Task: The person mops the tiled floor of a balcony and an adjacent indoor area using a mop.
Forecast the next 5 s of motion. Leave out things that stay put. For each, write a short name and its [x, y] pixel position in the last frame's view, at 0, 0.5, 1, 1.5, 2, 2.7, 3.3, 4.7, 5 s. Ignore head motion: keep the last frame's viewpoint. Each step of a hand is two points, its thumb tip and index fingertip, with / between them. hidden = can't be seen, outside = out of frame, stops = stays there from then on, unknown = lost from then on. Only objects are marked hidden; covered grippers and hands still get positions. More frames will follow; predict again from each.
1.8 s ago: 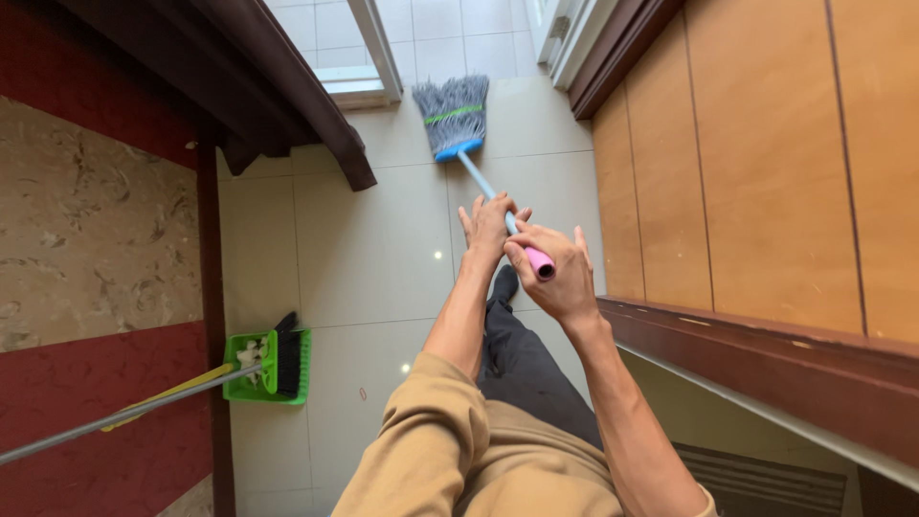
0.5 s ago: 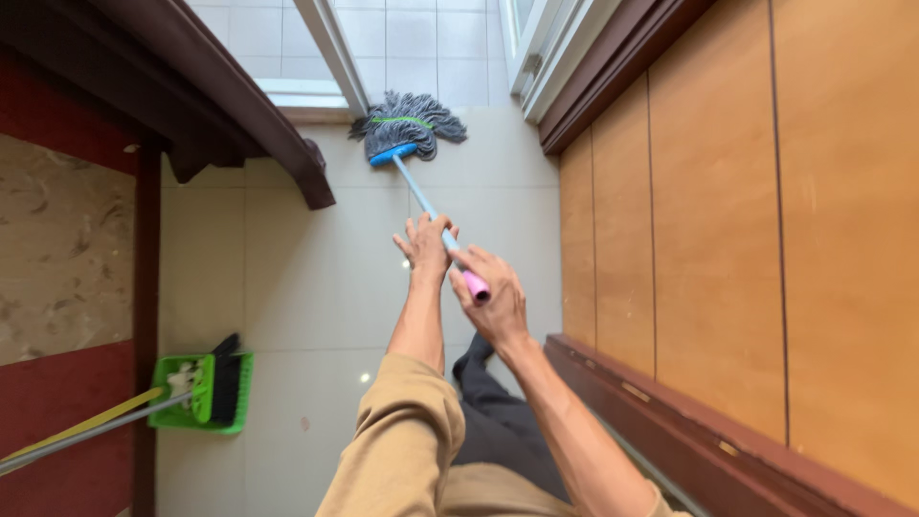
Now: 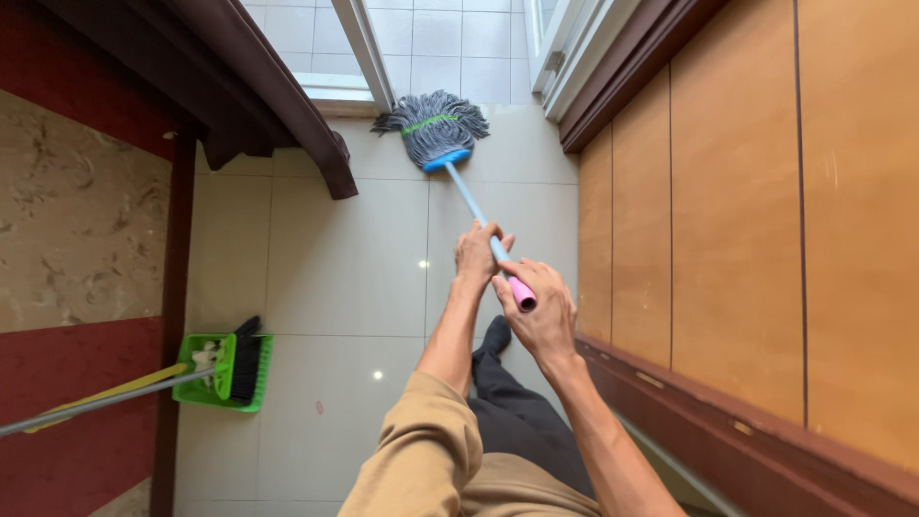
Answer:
grey string mop with blue and pink handle: [465, 194] [499, 271] [530, 251] [555, 134] [550, 137] [556, 292] [557, 288] [584, 245] [585, 320]
left hand: [509, 239]/[497, 238] [539, 306]/[523, 305] [552, 292]/[546, 290] [572, 191]/[567, 189] [585, 193]/[570, 191] [593, 327]/[583, 312] [586, 323]/[588, 314] [632, 296]/[612, 283] [631, 354]/[611, 342]
right hand: [493, 279]/[503, 262] [504, 365]/[520, 353] [557, 335]/[568, 320] [583, 195]/[593, 188] [597, 207]/[600, 200] [618, 362]/[613, 352] [624, 364]/[625, 350] [654, 343]/[658, 332] [647, 421]/[652, 410]

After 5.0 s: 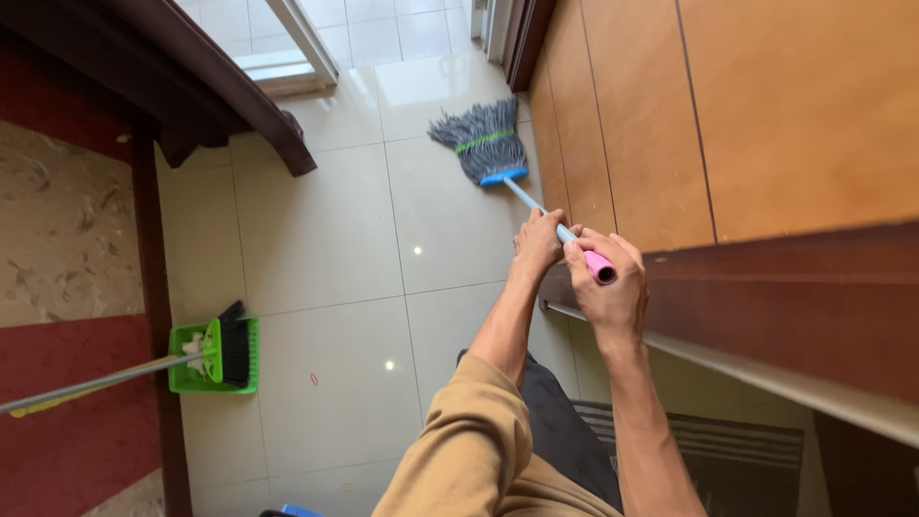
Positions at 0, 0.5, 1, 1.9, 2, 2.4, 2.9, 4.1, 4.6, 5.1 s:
grey string mop with blue and pink handle: [521, 194] [532, 203] [510, 143] [464, 212] [455, 240] [435, 259] [442, 224] [477, 271] [439, 195] [407, 138]
left hand: [580, 232]/[562, 228] [584, 240]/[576, 236] [550, 193]/[542, 192] [528, 232]/[516, 234] [521, 254]/[509, 257] [495, 279]/[485, 279] [491, 259]/[475, 248] [526, 285]/[521, 274] [488, 224]/[481, 225] [462, 166]/[456, 167]
right hand: [570, 245]/[575, 239] [596, 241]/[598, 233] [551, 203]/[554, 195] [520, 255]/[527, 251] [513, 288]/[518, 281] [484, 329]/[484, 317] [467, 292]/[474, 277] [534, 327]/[531, 303] [472, 259]/[472, 235] [437, 177]/[441, 158]

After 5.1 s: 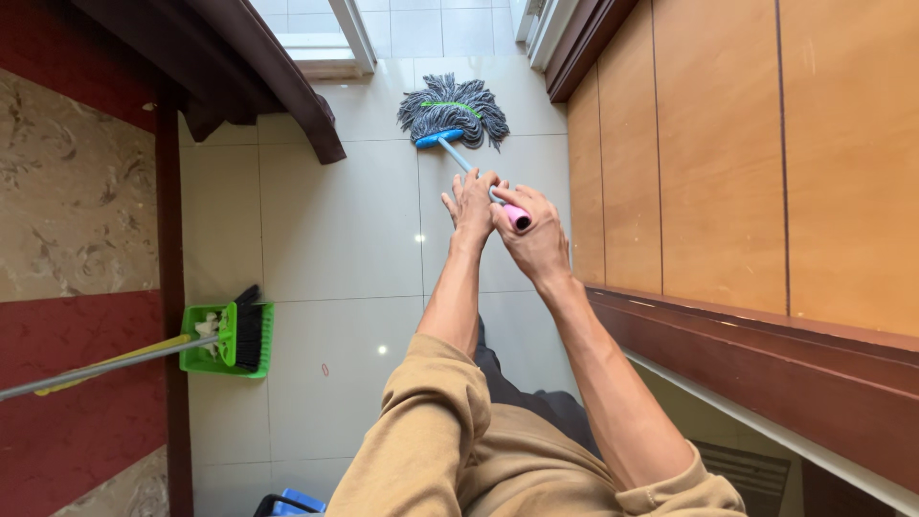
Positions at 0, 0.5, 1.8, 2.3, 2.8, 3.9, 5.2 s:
grey string mop with blue and pink handle: [457, 157] [460, 175] [466, 354] [426, 264] [381, 151] [416, 250] [432, 242]
left hand: [506, 186]/[498, 186] [519, 211]/[506, 213] [532, 358]/[521, 357] [487, 284]/[479, 285] [446, 189]/[439, 193] [490, 274]/[476, 279] [486, 267]/[482, 262]
right hand: [492, 211]/[497, 190] [489, 245]/[503, 232] [531, 444]/[528, 425] [472, 340]/[469, 325] [421, 221]/[421, 209] [457, 331]/[471, 304] [470, 318]/[470, 293]

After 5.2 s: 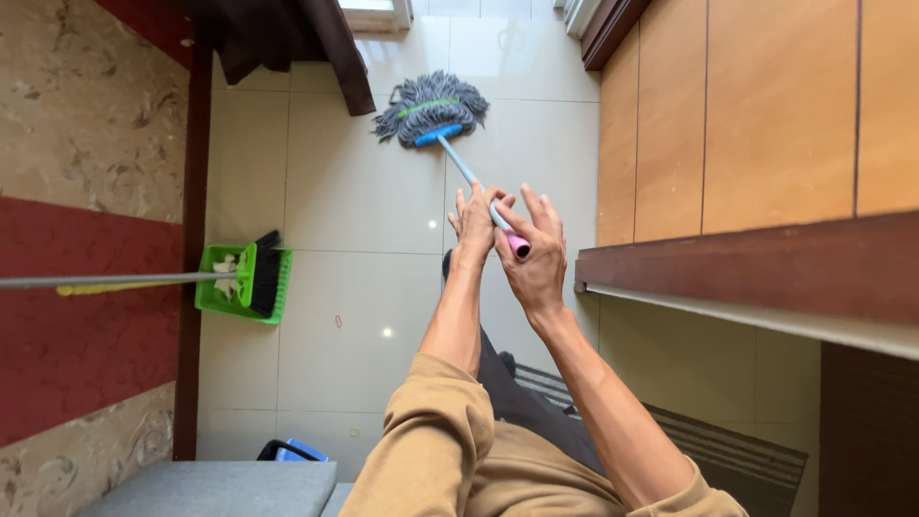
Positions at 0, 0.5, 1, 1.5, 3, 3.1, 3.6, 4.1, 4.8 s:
grey string mop with blue and pink handle: [459, 164] [444, 37] outside [494, 44] [558, 114] [530, 120] [368, 121] [324, 107] [431, 105]
left hand: [511, 202]/[507, 199] [498, 102]/[494, 98] [505, 73]/[493, 71] [535, 133]/[542, 119] [606, 156]/[618, 146] [581, 153]/[591, 144] [442, 157]/[447, 135] [398, 152]/[402, 132] [517, 128]/[515, 126]
right hand: [496, 236]/[497, 208] [473, 115]/[479, 83] [476, 76]/[493, 52] [578, 151]/[581, 125] [694, 95]/[708, 33] [663, 96]/[673, 37] [466, 96]/[463, 36] [414, 94]/[407, 41] [566, 96]/[589, 12]

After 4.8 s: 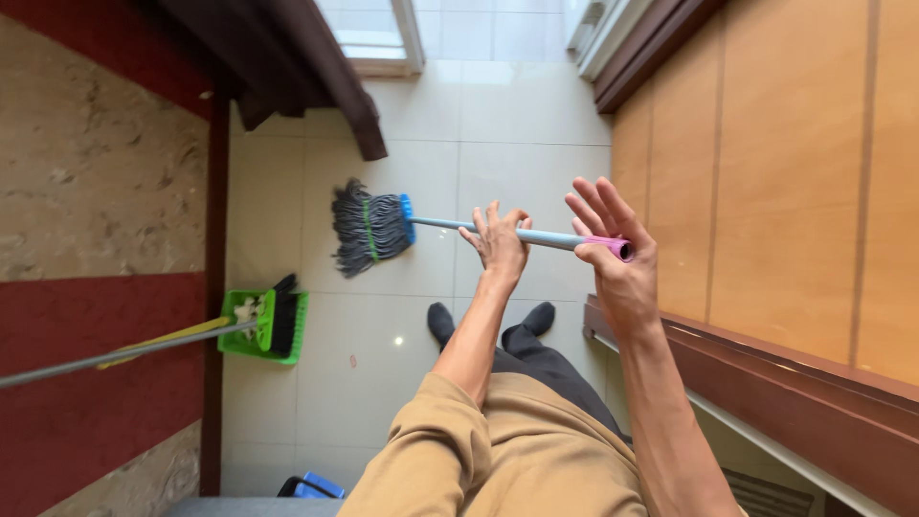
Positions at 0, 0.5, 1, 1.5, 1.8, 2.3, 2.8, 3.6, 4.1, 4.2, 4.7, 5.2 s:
grey string mop with blue and pink handle: [445, 224] [630, 212] [633, 209] [523, 121] [513, 97] [517, 147] [565, 262] [613, 349] [592, 241] [599, 214] [598, 109] [596, 135]
left hand: [528, 226]/[526, 222] [668, 236]/[663, 221] [671, 249]/[690, 240] [542, 189]/[539, 176] [541, 176]/[531, 163] [566, 207]/[550, 195] [616, 299]/[600, 287] [636, 374]/[646, 361] [612, 304]/[602, 281] [618, 284]/[606, 260] [621, 192]/[607, 171] [636, 225]/[620, 205]
right hand: [579, 250]/[600, 178] [729, 273]/[754, 200] [791, 261]/[855, 210] [571, 214]/[573, 194] [533, 193]/[543, 171] [566, 229]/[570, 222] [632, 358]/[636, 348] [701, 472]/[704, 440] [632, 364]/[639, 342] [634, 330]/[642, 308] [623, 209]/[637, 186] [634, 247]/[639, 231]

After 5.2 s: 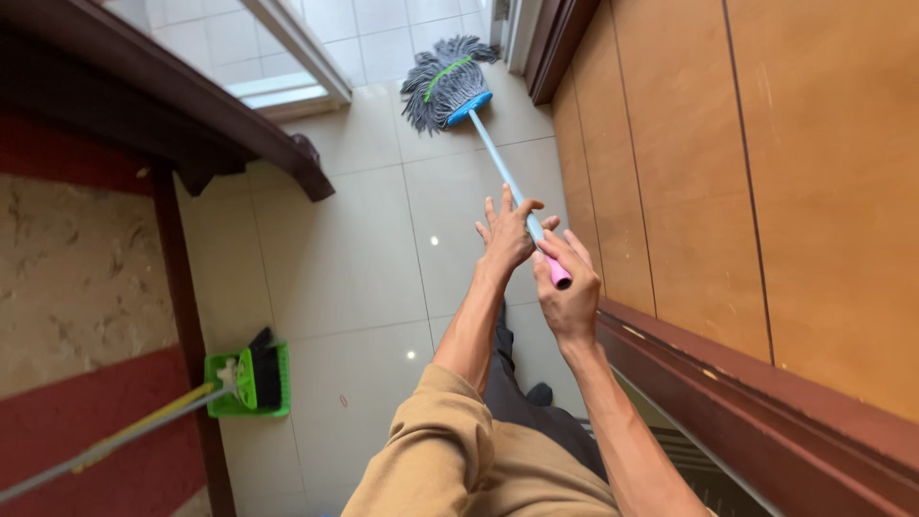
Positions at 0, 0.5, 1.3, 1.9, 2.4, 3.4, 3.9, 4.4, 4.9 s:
grey string mop with blue and pink handle: [490, 148] [536, 255] [544, 268] [482, 141] [486, 150] [484, 343] [463, 307] [414, 205] [391, 141]
left hand: [557, 225]/[541, 207] [605, 310]/[585, 291] [590, 334]/[579, 328] [537, 208]/[526, 205] [538, 208]/[523, 204] [551, 359]/[540, 351] [521, 334]/[513, 327] [480, 245]/[474, 239] [455, 198]/[450, 190]
right hand: [536, 257]/[539, 240] [605, 366]/[602, 356] [596, 400]/[599, 382] [522, 235]/[529, 217] [508, 243]/[518, 230] [548, 455]/[554, 435] [518, 411]/[519, 392] [463, 285]/[467, 268] [428, 219]/[438, 206]

